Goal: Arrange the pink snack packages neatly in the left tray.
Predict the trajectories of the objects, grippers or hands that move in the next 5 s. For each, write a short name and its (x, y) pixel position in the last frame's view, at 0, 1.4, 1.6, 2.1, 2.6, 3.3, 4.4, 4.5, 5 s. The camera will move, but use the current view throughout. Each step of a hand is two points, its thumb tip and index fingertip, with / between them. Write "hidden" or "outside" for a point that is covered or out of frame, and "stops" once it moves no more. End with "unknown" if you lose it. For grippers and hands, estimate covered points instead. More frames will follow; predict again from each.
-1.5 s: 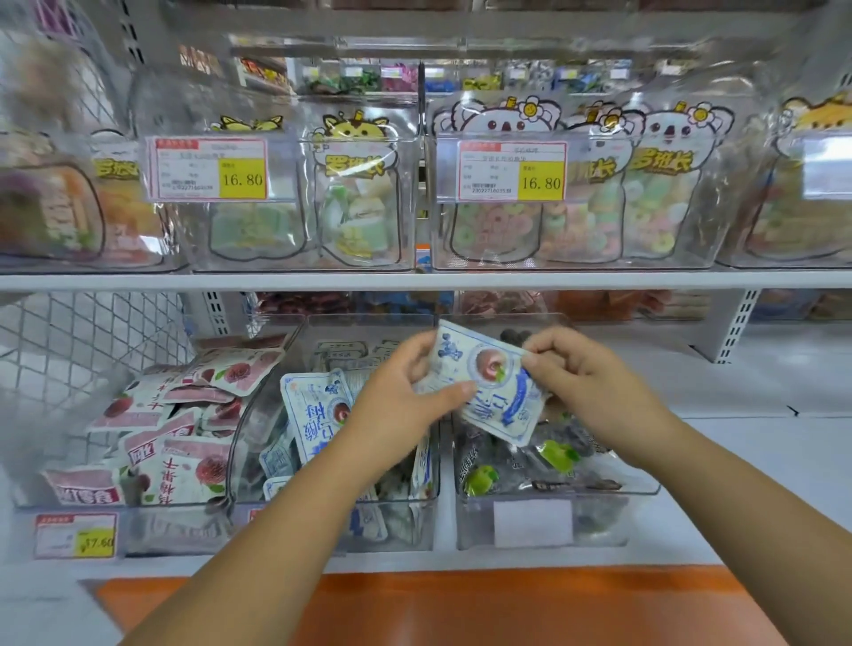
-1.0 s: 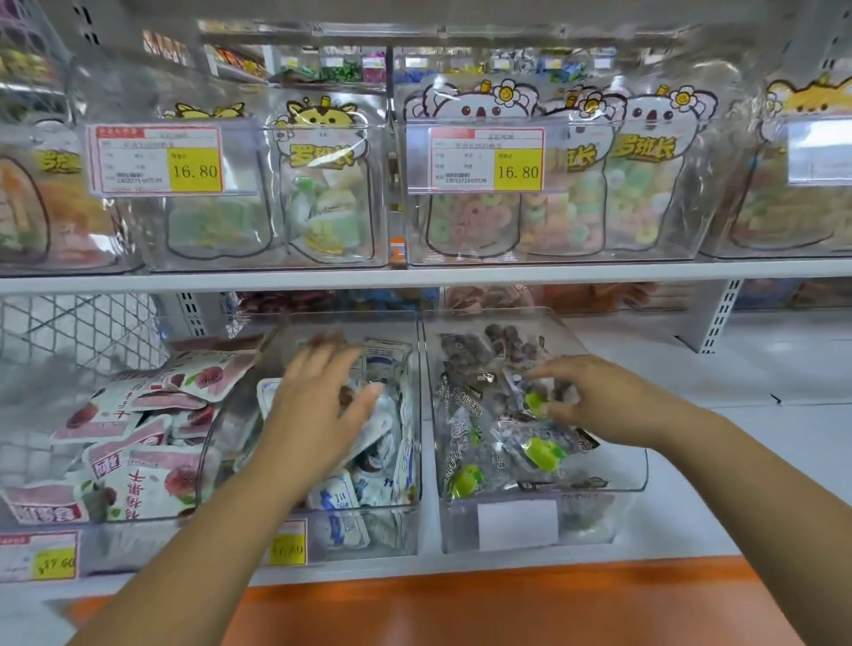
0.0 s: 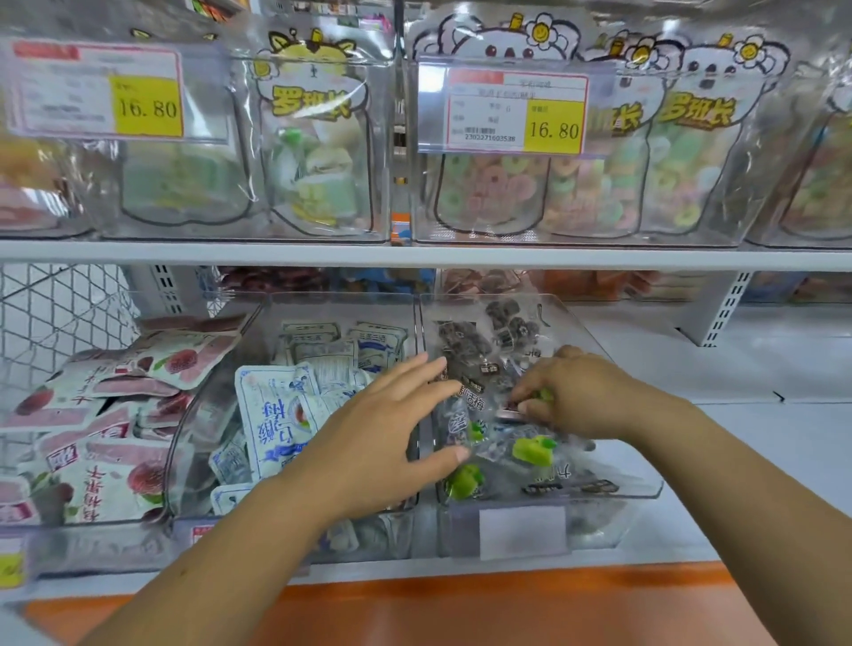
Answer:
pink and white bayberry packet: (513, 414) (538, 381) (537, 384) (469, 345) (164, 354) (157, 386) stops
blue and white plum packet: hidden hidden hidden hidden hidden hidden (560, 411) (561, 427) (532, 402)
left hand: (471, 447)/(469, 369) (470, 448)/(462, 361) (483, 428)/(468, 348) (452, 369)/(420, 365) (163, 347)/(138, 309) (464, 417)/(461, 353) (594, 445)/(574, 407) (582, 446)/(559, 403) (549, 372)/(549, 380)
right hand: (517, 405)/(506, 398) (530, 377)/(520, 358) (545, 366)/(543, 366) (541, 333)/(532, 321) (481, 391)/(479, 340) (536, 475)/(509, 425) (610, 406)/(592, 369) (612, 403)/(597, 367) (608, 401)/(585, 361)

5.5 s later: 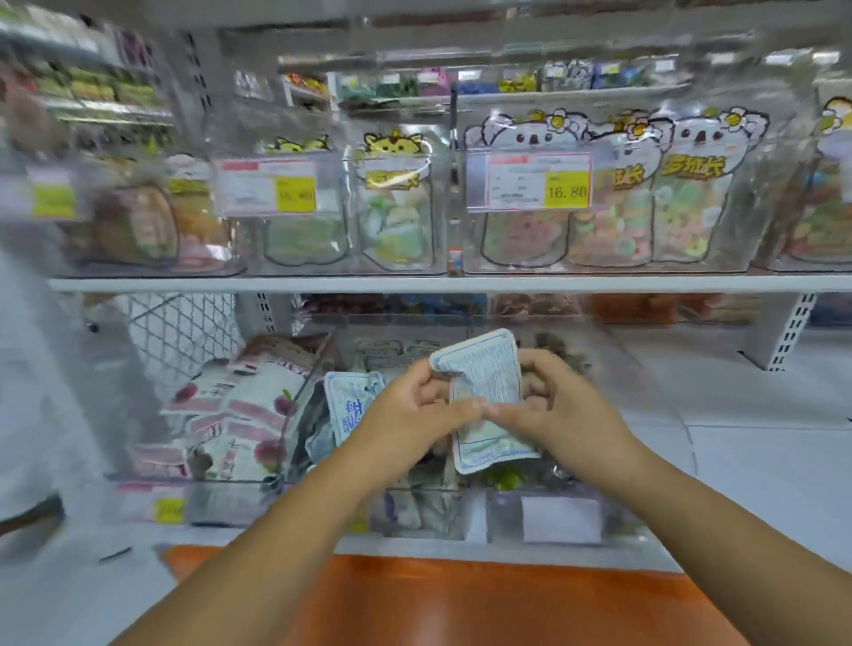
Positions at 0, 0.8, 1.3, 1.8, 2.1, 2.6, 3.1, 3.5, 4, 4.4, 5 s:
pink and white bayberry packet: (266, 386) (266, 386) (266, 386) (266, 386) (266, 386) (266, 386) (266, 386) (266, 386) (266, 386) (266, 386) (248, 378)
blue and white plum packet: (485, 400) (420, 399) (386, 392) stops
clear dark plum packet: hidden (541, 434) (533, 436) (530, 410) (524, 380) (525, 367) (589, 341) (533, 382) (523, 393) (466, 376) hidden
left hand: (486, 398)/(476, 366) (415, 382)/(425, 355) (506, 440)/(510, 382) (502, 423)/(498, 363) (502, 416)/(498, 358) (494, 421)/(492, 364) (495, 426)/(488, 373) (493, 426)/(486, 370) (395, 450)/(397, 378) (227, 433)/(226, 384) (233, 374)/(234, 366)
right hand: (482, 410)/(487, 370) (536, 398)/(525, 397) (539, 433)/(544, 422) (535, 387)/(542, 381) (538, 412)/(512, 356) (512, 376)/(509, 353) (576, 353)/(590, 314) (523, 399)/(535, 349) (515, 426)/(520, 359) (310, 389)/(290, 367) (221, 412)/(238, 334)

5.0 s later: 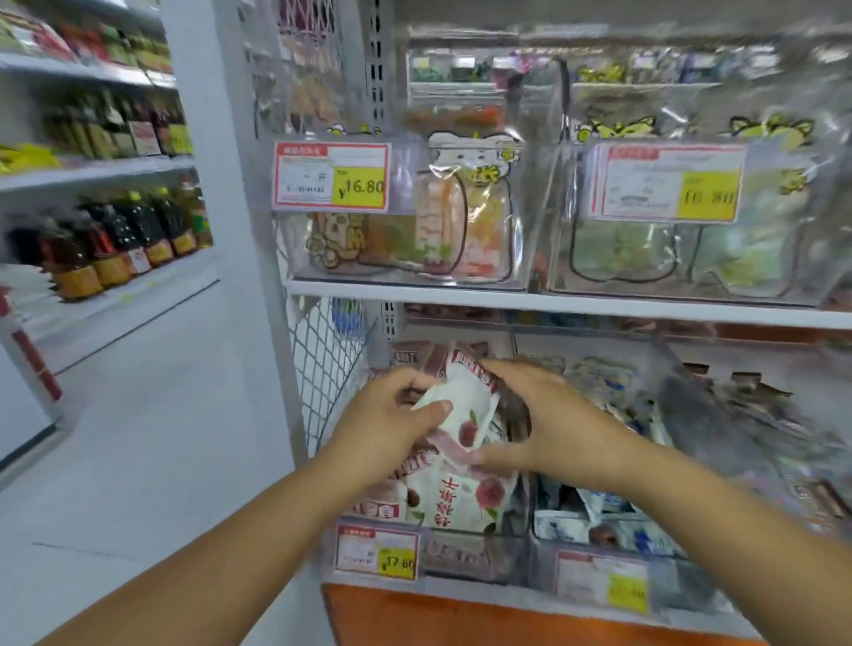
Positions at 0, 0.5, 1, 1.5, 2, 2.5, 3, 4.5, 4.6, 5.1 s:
pink and white bayberry packet: (461, 405) (462, 422) (467, 470) (477, 444) (446, 436) (484, 443) (487, 496) (483, 501) (468, 545) (470, 534)
pink and white bayberry packet: hidden hidden hidden hidden hidden hidden (368, 503) (369, 409) (389, 421) (481, 417)
left hand: (449, 401)/(448, 390) (439, 438)/(437, 398) (461, 483)/(465, 446) (386, 476)/(398, 451) (425, 458)/(417, 429) (477, 493)/(455, 400) (381, 499)/(402, 445) (345, 403)/(322, 413) (356, 418)/(333, 429) (438, 469)/(427, 413)
right hand: (464, 452)/(460, 354) (485, 422)/(481, 393) (469, 468)/(462, 451) (492, 423)/(480, 409) (483, 423)/(473, 403) (513, 434)/(506, 374) (483, 499)/(473, 479) (469, 479)/(474, 482) (451, 521)/(468, 517) (490, 406)/(497, 380)

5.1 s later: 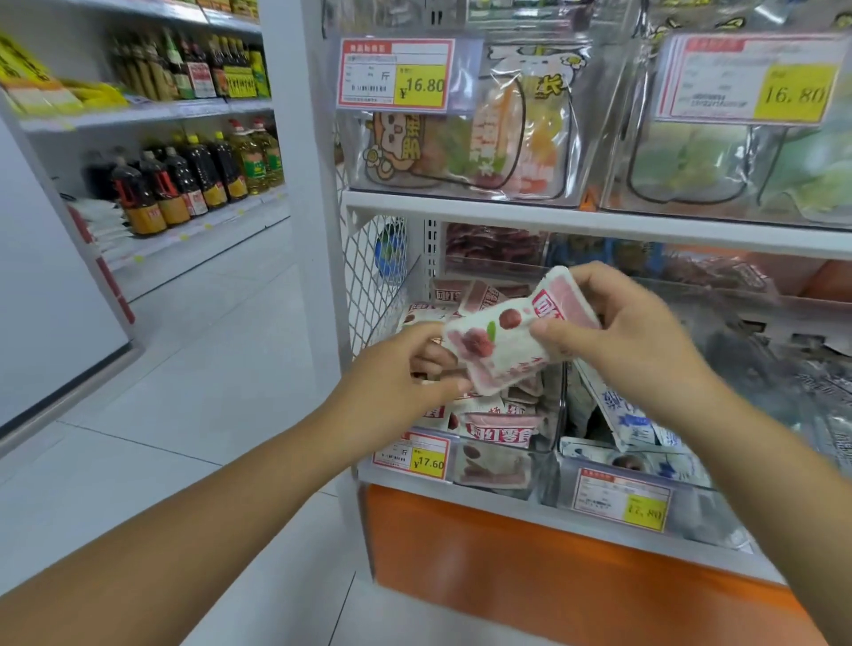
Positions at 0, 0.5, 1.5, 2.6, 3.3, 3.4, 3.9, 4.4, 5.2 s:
pink and white bayberry packet: (519, 332) (502, 393) (454, 361) (501, 387) stops
pink and white bayberry packet: hidden hidden (408, 362) (418, 390) (439, 355) (445, 348) (427, 386) (422, 404) (430, 413)
left hand: (472, 382)/(466, 332) (438, 408)/(441, 351) (396, 413)/(406, 415) (391, 431)/(412, 414) (408, 352)/(412, 315) (409, 366)/(420, 316) (421, 402)/(429, 379) (397, 436)/(416, 418) (391, 400)/(426, 385)
right hand: (529, 325)/(538, 299) (482, 384)/(485, 390) (435, 351)/(465, 339) (427, 412)/(446, 399) (448, 362)/(449, 347) (453, 348)/(461, 340) (448, 369)/(425, 374) (430, 414)/(405, 391) (437, 368)/(430, 360)

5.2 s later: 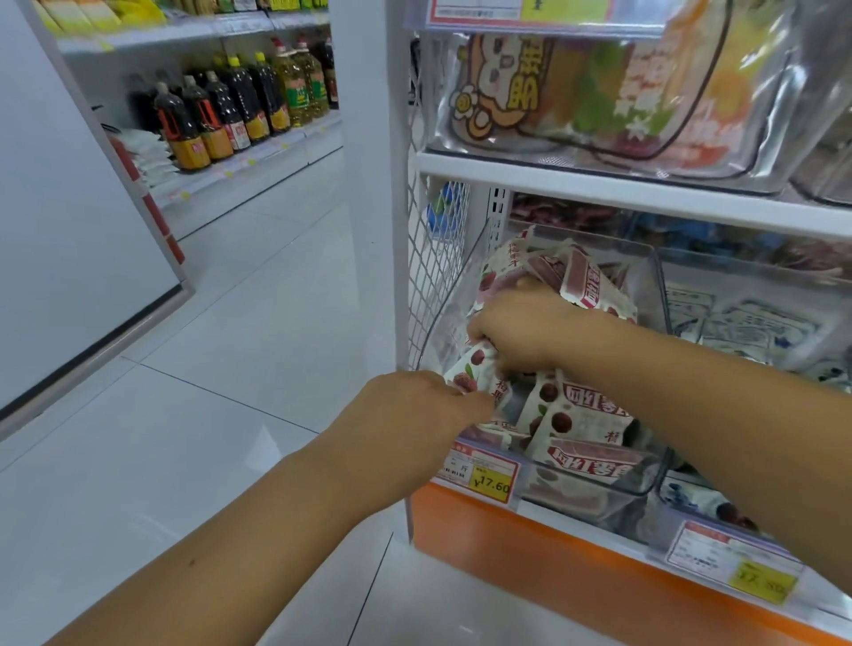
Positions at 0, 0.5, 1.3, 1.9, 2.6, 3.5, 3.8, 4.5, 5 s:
pink and white bayberry packet: (495, 424) (492, 397) (494, 419) (484, 412) (503, 406) hidden hidden hidden hidden
pink and white bayberry packet: (477, 370) (495, 361) (487, 374) (492, 369) (512, 383) hidden hidden hidden hidden
stack of pink bayberry packets: hidden hidden hidden hidden hidden (592, 415) (591, 399) (534, 362) (500, 341)
left hand: (450, 405)/(493, 392) (477, 389)/(496, 344) (479, 408)/(484, 404) (478, 407)/(488, 385) (512, 412)/(530, 332) (589, 441)/(579, 399) (587, 451)/(595, 370) (540, 375)/(534, 309) (498, 354)/(507, 289)
right hand: (499, 360)/(492, 351) (510, 371)/(482, 340) (523, 355)/(526, 361) (497, 397)/(483, 373) (529, 351)/(522, 346) (595, 473)/(598, 395) (590, 442)/(598, 394) (619, 349)/(602, 357) (566, 415)/(557, 421)

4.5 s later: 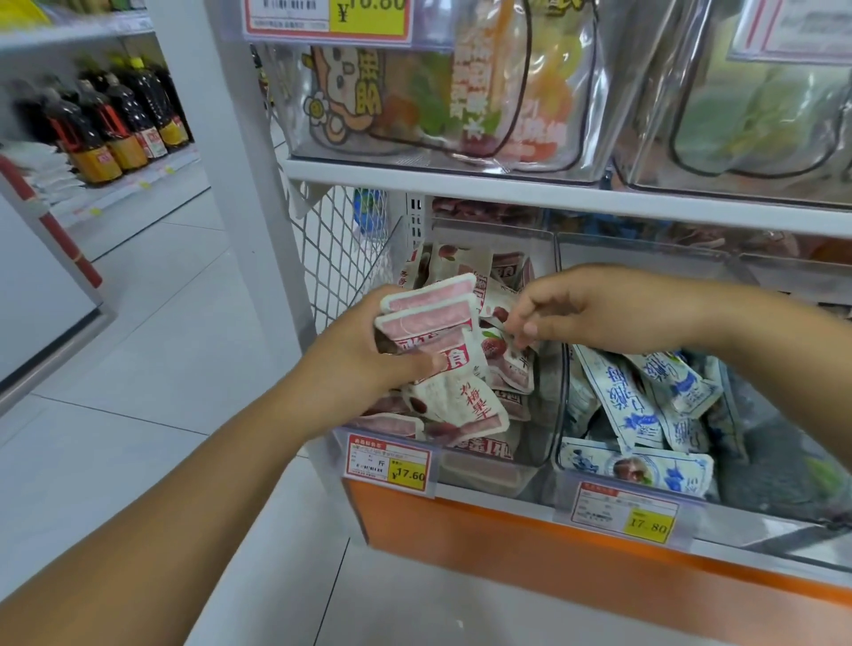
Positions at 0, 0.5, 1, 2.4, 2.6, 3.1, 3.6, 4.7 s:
stack of pink bayberry packets: (439, 353) (399, 337) (391, 344) (457, 382) (451, 383) (452, 384) (462, 390) (490, 403)
left hand: (446, 365)/(436, 303) (400, 350)/(400, 286) (390, 353)/(397, 290) (449, 416)/(469, 347) (445, 416)/(465, 345) (443, 416)/(462, 347) (448, 422)/(475, 354) (467, 433)/(493, 375)
right hand: (516, 333)/(502, 341) (482, 400)/(476, 407) (497, 458)/(436, 420) (517, 452)/(484, 364) (504, 435)/(497, 377) (506, 384)/(514, 363) (505, 383)/(481, 354) (503, 330)/(452, 315)

